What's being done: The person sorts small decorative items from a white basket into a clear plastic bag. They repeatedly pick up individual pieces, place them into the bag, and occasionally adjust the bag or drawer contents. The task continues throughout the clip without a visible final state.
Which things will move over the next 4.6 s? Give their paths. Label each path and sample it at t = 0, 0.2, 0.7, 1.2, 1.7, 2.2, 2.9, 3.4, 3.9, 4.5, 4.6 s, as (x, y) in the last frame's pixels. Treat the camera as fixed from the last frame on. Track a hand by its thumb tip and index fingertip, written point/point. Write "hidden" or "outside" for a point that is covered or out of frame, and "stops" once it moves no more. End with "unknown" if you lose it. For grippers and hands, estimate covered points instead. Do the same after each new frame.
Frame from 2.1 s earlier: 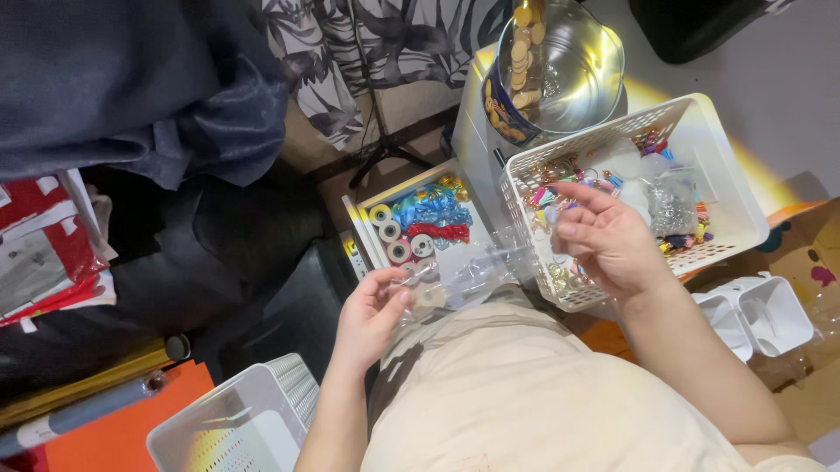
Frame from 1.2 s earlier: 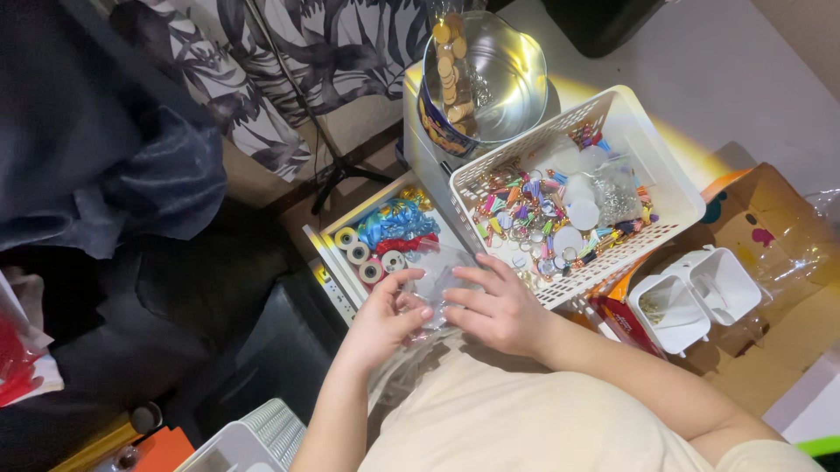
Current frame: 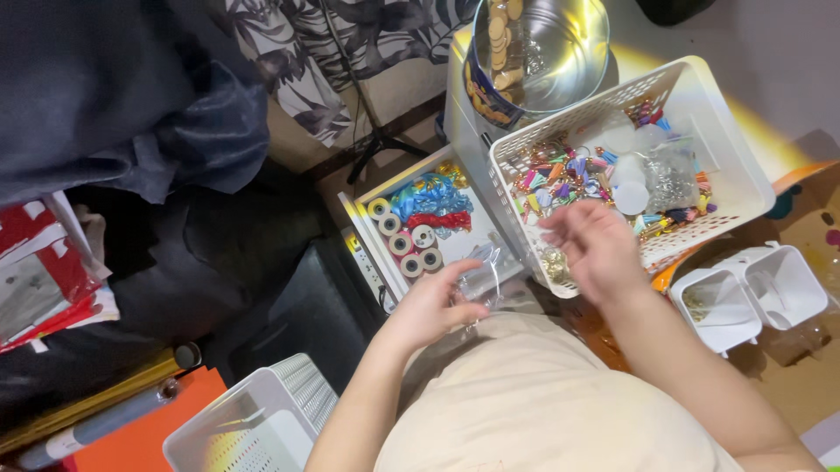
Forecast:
clear plastic bag: (496, 269) (515, 273) (479, 250) (470, 220) (439, 207) (433, 208) (435, 211) (447, 218) (503, 219) (545, 222) (550, 222)
mint green tassel: hidden hidden hidden hidden (585, 207) (585, 207) (585, 207) (572, 195) (569, 189) (569, 193) (578, 189)
left hand: (488, 314)/(480, 265) (474, 307)/(474, 284) (450, 309)/(432, 237) (450, 248)/(451, 205) (434, 239)/(424, 204) (441, 237)/(422, 205) (437, 238)/(422, 203) (465, 247)/(436, 195) (516, 248)/(498, 196) (549, 249)/(548, 196) (557, 252)/(559, 200)
right hand: (574, 211)/(566, 216) (593, 203)/(590, 204) (548, 205)/(550, 201) (530, 181)/(531, 178) (579, 154)/(576, 129) (567, 202)/(567, 184) (601, 196)/(602, 187) (574, 198)/(575, 188) (587, 198)/(597, 186) (591, 193)/(598, 185) (602, 191)/(607, 181)

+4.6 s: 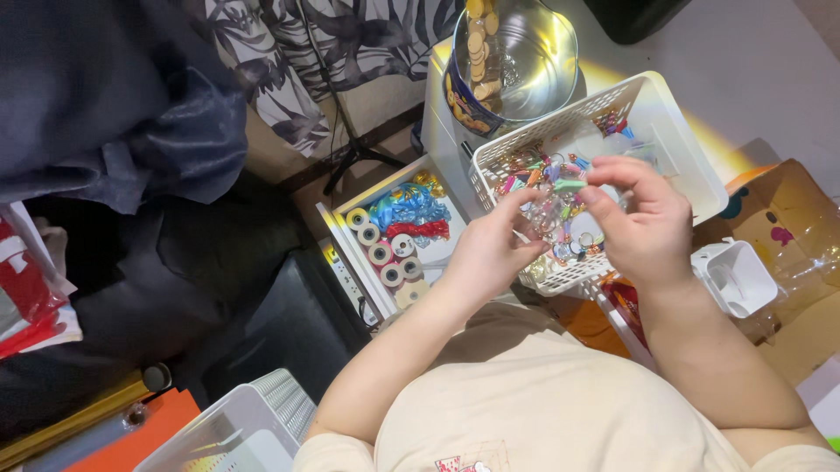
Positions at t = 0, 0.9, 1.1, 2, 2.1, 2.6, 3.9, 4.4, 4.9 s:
clear plastic bag: (538, 220) (552, 231) (553, 229) (500, 199) (488, 205) (451, 232) (474, 222) (504, 212) (487, 210)
lavender tassel: hidden hidden hidden (554, 171) (554, 171) (554, 171) (556, 171) (511, 188) (502, 199)
left hand: (546, 248)/(545, 198) (536, 244)/(543, 213) (534, 244)/(544, 206) (502, 201)/(494, 160) (494, 202)/(485, 163) (452, 236)/(441, 210) (493, 244)/(468, 204) (511, 228)/(503, 190) (502, 218)/(490, 184)
right hand: (587, 188)/(591, 179) (550, 234)/(562, 220) (558, 233)/(557, 220) (573, 192)/(557, 193) (565, 205)/(557, 200) (576, 218)/(565, 207) (556, 178)/(557, 168) (528, 199)/(523, 188) (565, 177)/(525, 168)

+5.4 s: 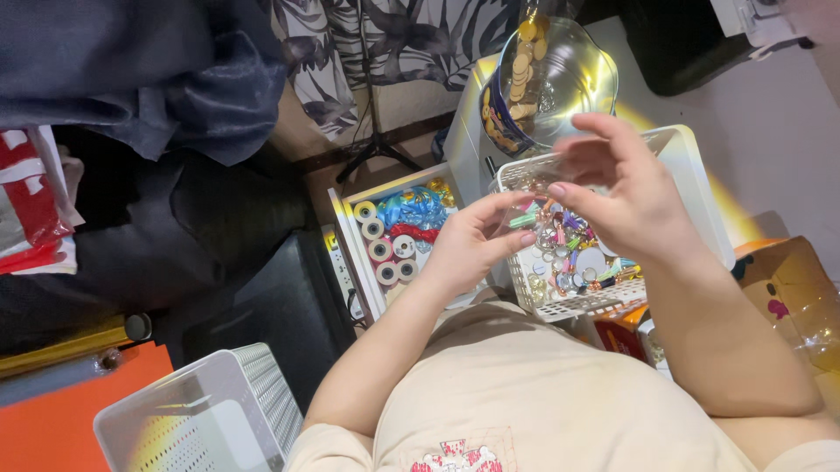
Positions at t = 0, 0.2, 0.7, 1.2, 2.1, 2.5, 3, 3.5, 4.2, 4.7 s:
clear plastic bag: (528, 216) (546, 201) (557, 195) (530, 228) (499, 232) (500, 229) (513, 230) (516, 238) stops
mint green tassel: (522, 220) (529, 212) (495, 227) hidden hidden hidden hidden hidden hidden hidden
lavender tassel: (519, 222) (516, 224) (483, 243) hidden hidden hidden hidden hidden hidden hidden
purple tassel: hidden hidden hidden hidden (577, 221) (588, 199) (573, 193) (543, 210) (539, 214) (519, 235)
left hand: (532, 239)/(534, 200) (529, 245)/(538, 204) (480, 266)/(481, 244) (488, 289)/(483, 225) (486, 256)/(477, 231) (487, 242)/(480, 217) (495, 270)/(495, 240) (518, 267)/(523, 225) (520, 252)/(520, 223) (514, 266)/(519, 229)
right hand: (558, 185)/(573, 128) (588, 163)/(610, 110) (649, 145)/(695, 95) (594, 195)/(623, 141) (572, 228)/(576, 222) (594, 205)/(596, 191) (569, 196)/(576, 184) (549, 220)/(553, 201) (551, 215)/(545, 199) (545, 196)/(549, 194)

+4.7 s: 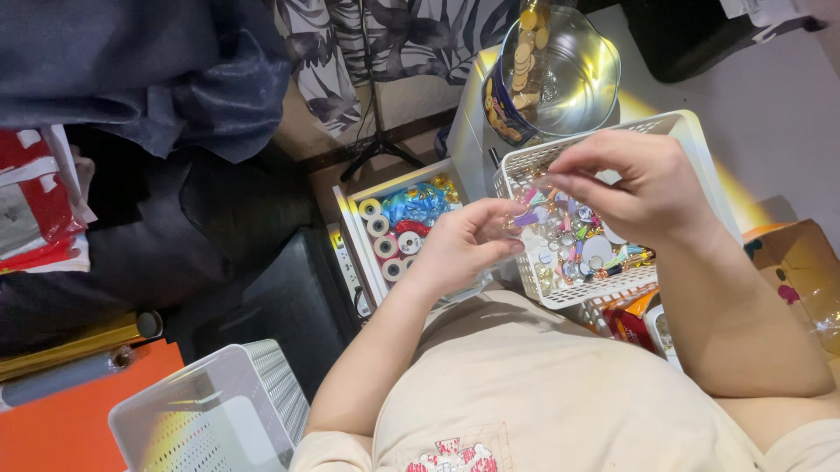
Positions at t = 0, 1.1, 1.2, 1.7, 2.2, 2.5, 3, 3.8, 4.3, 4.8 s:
clear plastic bag: (517, 226) (502, 213) (493, 221) (490, 255) (566, 222) (570, 219) (567, 227) (502, 243) (521, 233) (525, 229)
purple tassel: (525, 219) (483, 242) (477, 249) (453, 282) (520, 248) hidden hidden (453, 293) (463, 288) hidden
gold-capped tassel: hidden hidden hidden hidden hidden hidden hidden (596, 167) (600, 152) (596, 185)
left hand: (520, 250)/(525, 213) (484, 270)/(487, 239) (486, 279)/(488, 248) (484, 302)/(483, 265) (509, 283)/(514, 255) (507, 288)/(497, 276) (518, 285)/(520, 280) (484, 303)/(474, 286) (494, 297)/(487, 284) (538, 249)/(531, 206)
right hand: (551, 177)/(554, 175) (564, 171)/(564, 144) (521, 219)/(533, 151) (524, 195)/(521, 195) (635, 158)/(635, 156) (684, 138)/(680, 139) (651, 147)/(646, 149) (600, 174)/(600, 161) (598, 167)/(608, 150) (601, 190)/(623, 185)

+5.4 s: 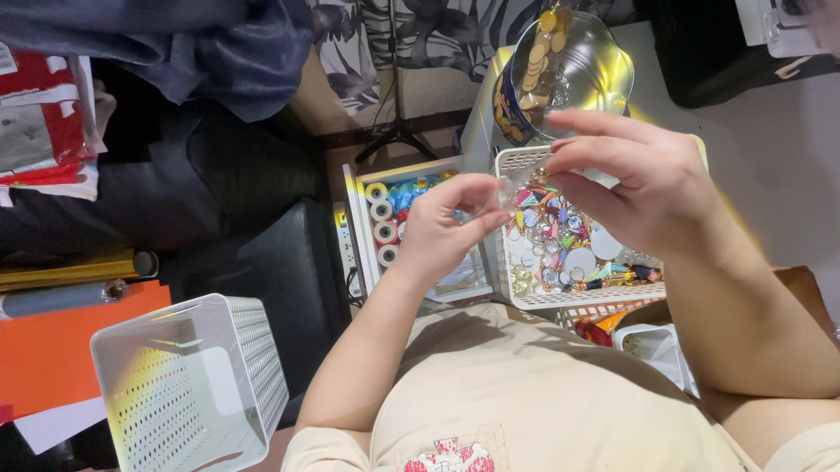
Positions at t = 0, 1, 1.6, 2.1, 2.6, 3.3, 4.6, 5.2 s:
clear plastic bag: (496, 203) (481, 213) (468, 226) (500, 241) (484, 226) (476, 214) (507, 217) (468, 180)
mint green tassel: hidden hidden hidden hidden hidden hidden (462, 274) (439, 271)
left hand: (508, 218)/(504, 188) (481, 171)/(483, 185) (486, 275)/(480, 168) (483, 289)/(492, 249) (471, 284)/(465, 269) (468, 274)/(453, 245) (479, 303)/(483, 274) (457, 295)/(455, 262)
right hand: (552, 173)/(556, 169) (500, 225)/(498, 194) (495, 226)/(491, 227) (541, 229)/(536, 239) (579, 198)/(565, 172) (565, 199)/(571, 199) (585, 142)/(575, 151) (557, 206)/(552, 201)

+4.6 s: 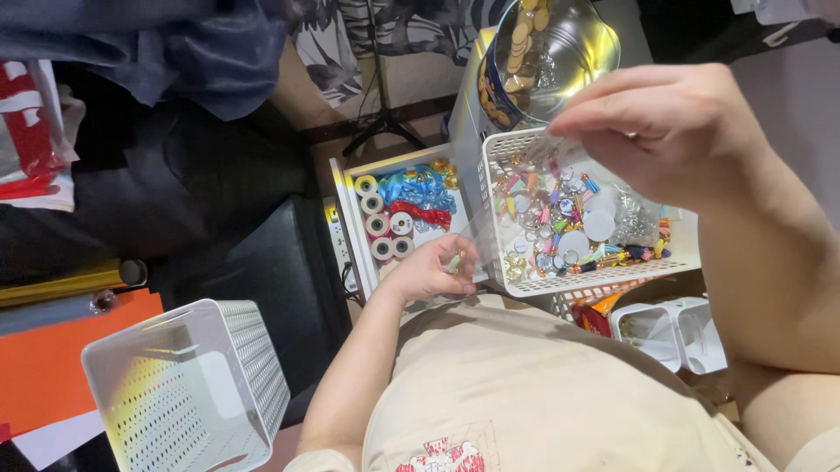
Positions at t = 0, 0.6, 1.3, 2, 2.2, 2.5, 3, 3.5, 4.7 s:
clear plastic bag: (496, 203) (455, 167) (458, 172) (486, 203) (490, 197) (460, 171) (384, 165) (449, 171) (450, 167)
mint green tassel: (454, 264) (431, 262) (433, 256) (449, 266) (447, 264) (434, 267) (426, 262) (418, 259) hidden
dark red tassel: hidden hidden (567, 169) (522, 130) hidden hidden hidden hidden hidden
yellow tassel: hidden hidden hidden hidden (510, 206) (510, 206) (510, 206) hidden (417, 250)
left hand: (473, 292)/(475, 262) (451, 285)/(446, 251) (456, 277)/(451, 245) (467, 291)/(469, 262) (463, 290)/(467, 261) (457, 288)/(457, 256) (424, 298)/(417, 258) (446, 281)/(437, 244) (446, 289)/(441, 251)
right hand: (570, 122)/(561, 131) (547, 189)/(541, 184) (575, 177)/(571, 165) (542, 118)/(539, 127) (566, 112)/(553, 116) (587, 142)/(575, 134) (529, 214)/(518, 200) (524, 198)/(521, 192) (511, 202)/(504, 198)

